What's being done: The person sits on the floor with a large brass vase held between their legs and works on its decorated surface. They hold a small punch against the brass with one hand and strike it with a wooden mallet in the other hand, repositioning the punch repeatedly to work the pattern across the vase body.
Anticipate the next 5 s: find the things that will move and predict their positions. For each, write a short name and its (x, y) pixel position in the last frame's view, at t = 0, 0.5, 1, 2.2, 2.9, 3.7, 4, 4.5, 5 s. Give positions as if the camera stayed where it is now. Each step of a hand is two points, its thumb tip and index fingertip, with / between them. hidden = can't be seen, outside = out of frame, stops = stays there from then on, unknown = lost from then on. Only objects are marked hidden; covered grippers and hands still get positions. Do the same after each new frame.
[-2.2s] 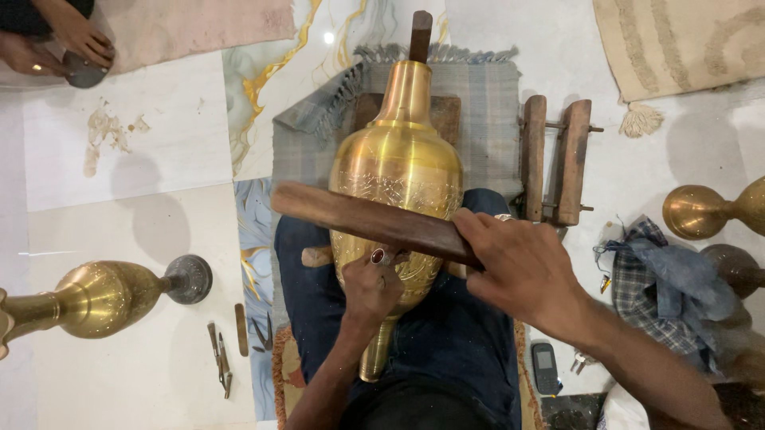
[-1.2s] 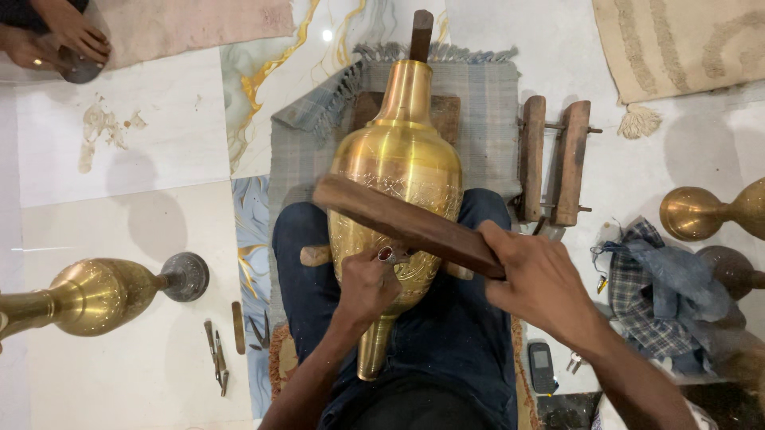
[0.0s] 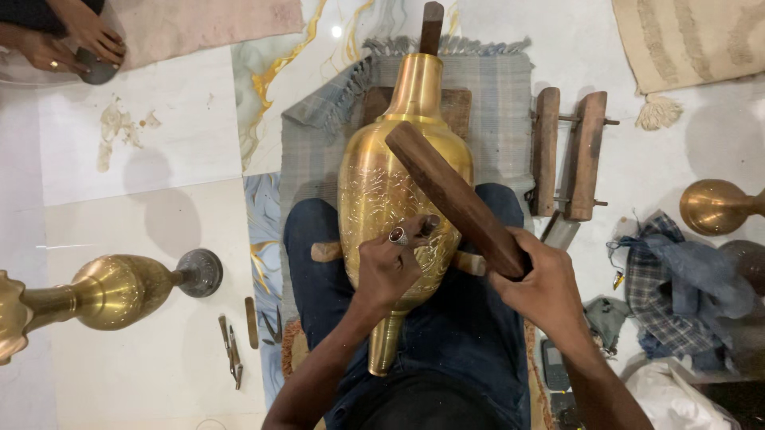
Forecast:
wooden mallet stick: (458, 201) (439, 181) (426, 215) (422, 208) (425, 211) (419, 215) (426, 211) (414, 212) (410, 213)
small metal punch: (427, 228) (431, 225) (422, 242) (420, 242) (420, 243) (416, 242) stops
left hand: (409, 249)/(416, 241) (407, 247)/(424, 220) (409, 251)/(423, 223) (407, 254)/(413, 242) (407, 250)/(421, 231) (406, 255)/(420, 230) (408, 256)/(421, 226) (403, 250)/(418, 229) (402, 246)/(415, 228)
right hand: (494, 272)/(497, 234) (515, 251)/(520, 220) (522, 268)/(516, 236) (509, 262)/(504, 222) (512, 267)/(511, 239) (506, 264)/(499, 226) (508, 262)/(502, 225) (500, 263)/(492, 222) (505, 261)/(495, 224)

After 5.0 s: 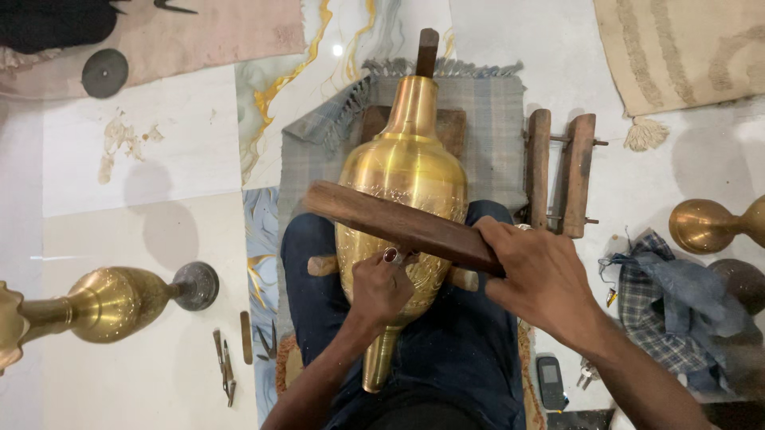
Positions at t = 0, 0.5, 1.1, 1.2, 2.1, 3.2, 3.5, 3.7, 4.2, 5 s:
wooden mallet stick: (406, 228) (411, 232) (404, 233) (413, 190) (401, 211) (399, 233) (423, 222) (511, 208) (483, 231) (417, 231)
small metal punch: (410, 257) (409, 257) (408, 258) (414, 242) (411, 251) (407, 261) (392, 239) (372, 232) (421, 241) (406, 259)
left hand: (399, 261)/(412, 244) (397, 259)/(406, 237) (400, 262)/(411, 246) (398, 263)/(408, 240) (398, 265)/(407, 250) (395, 268)/(405, 244) (389, 252)/(393, 232) (392, 251)/(385, 232) (406, 256)/(419, 230) (400, 263)/(411, 245)
right hand: (499, 277)/(489, 240) (505, 274)/(500, 246) (498, 273)/(485, 236) (487, 261)/(493, 230) (492, 266)/(489, 234) (491, 274)/(487, 242) (496, 278)/(490, 244) (478, 277)/(490, 263) (480, 289)/(496, 271) (510, 278)/(509, 244)

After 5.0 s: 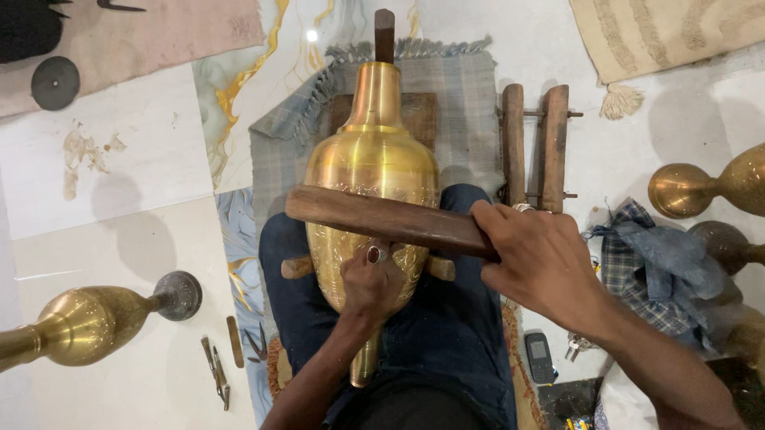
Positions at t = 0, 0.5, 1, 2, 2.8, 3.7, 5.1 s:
wooden mallet stick: (396, 221) (370, 212) (373, 204) (377, 205) (386, 206) (394, 202) (405, 185)
small metal punch: (390, 248) (390, 245) (393, 244) (396, 244) (396, 241) (401, 238) (413, 230)
left hand: (385, 253)/(394, 235) (383, 251)/(393, 229) (385, 255)/(393, 237) (384, 255)/(394, 232) (388, 256)/(397, 226) (389, 260)/(404, 229) (389, 263)/(402, 221)
right hand: (493, 261)/(489, 227) (471, 246)/(469, 222) (462, 248)/(462, 218) (465, 250)/(466, 223) (480, 249)/(473, 217) (476, 250)/(473, 217) (476, 244)/(476, 212)

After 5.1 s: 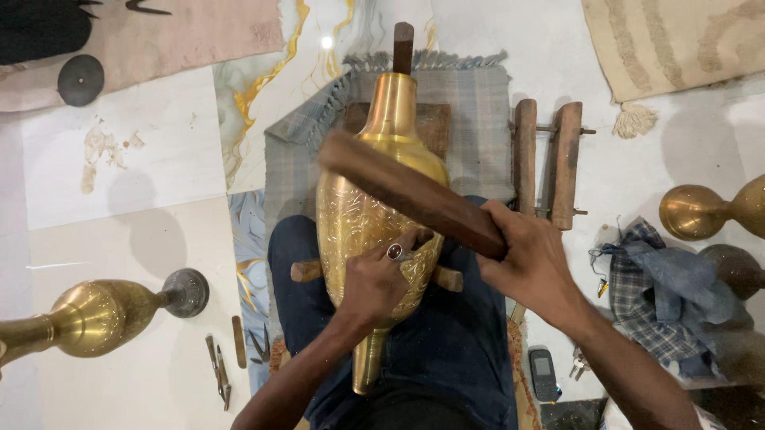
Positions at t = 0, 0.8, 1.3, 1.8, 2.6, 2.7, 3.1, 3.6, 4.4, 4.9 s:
wooden mallet stick: (415, 195) (412, 213) (431, 187) (443, 173) (418, 204) (409, 217) (417, 205) (407, 225) (427, 198) (426, 223)
small metal punch: (421, 239) (415, 244) (421, 241) (421, 241) (417, 241) (414, 247) (416, 242) (406, 253) (419, 239) (417, 248)
right hand: (484, 256)/(485, 224) (490, 261)/(487, 234) (489, 255)/(494, 221) (483, 254)/(487, 230) (487, 262)/(491, 233) (490, 262)/(486, 233) (486, 266)/(488, 231) (491, 270)/(491, 239) (484, 261)/(492, 235) (493, 271)/(496, 248)

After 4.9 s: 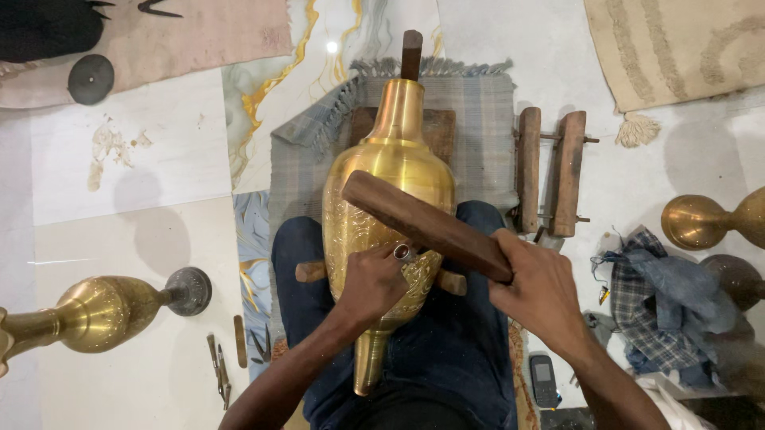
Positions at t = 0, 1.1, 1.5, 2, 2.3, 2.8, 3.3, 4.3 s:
wooden mallet stick: (429, 227) (513, 250) (543, 269) (514, 292) (492, 274) (451, 242) (416, 249) (427, 229)
small metal punch: (420, 251) (274, 296) (326, 254) (411, 254) (419, 251) (418, 261) stops
large engraved brass vase: (388, 222) (388, 222) (388, 222) (399, 220) (399, 216) (405, 212) stops
left hand: (398, 271)/(420, 232) (292, 291)/(273, 285) (348, 267)/(333, 242) (405, 259)/(415, 240) (399, 262)/(419, 240) (398, 273)/(418, 249) (409, 268)/(422, 256) (407, 275)/(421, 245)
right hand: (495, 275)/(499, 253) (496, 281)/(501, 280) (491, 307)/(507, 301) (485, 342)/(505, 326) (480, 329)/(501, 304) (469, 307)/(487, 270) (506, 293)/(498, 258) (492, 290)/(490, 256)

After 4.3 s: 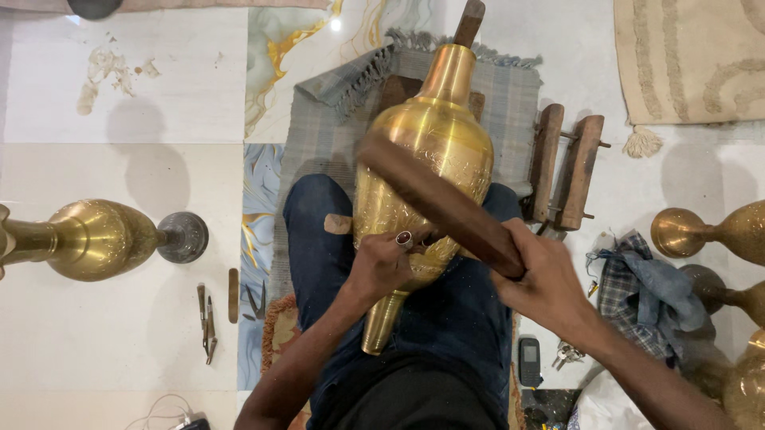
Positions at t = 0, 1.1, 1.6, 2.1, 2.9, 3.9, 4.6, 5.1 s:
wooden mallet stick: (442, 207) (443, 223) (472, 220) (466, 228) (530, 236) (481, 252) (473, 238) (436, 218)
small metal punch: (424, 241) (429, 243) (437, 241) (435, 244) (445, 247) (441, 245) (416, 240) (418, 242)
left hand: (408, 253)/(428, 224) (405, 249)/(436, 224) (405, 249)/(435, 230) (404, 249)/(439, 230) (405, 254)/(439, 237) (406, 250)/(428, 235) (391, 243)/(419, 222) (401, 244)/(427, 228)
right hand: (497, 273)/(500, 240) (500, 286)/(505, 259) (495, 284)/(505, 268) (495, 295)/(501, 266) (495, 285)/(512, 270) (497, 322)/(507, 303) (469, 304)/(488, 275) (511, 278)/(504, 240)

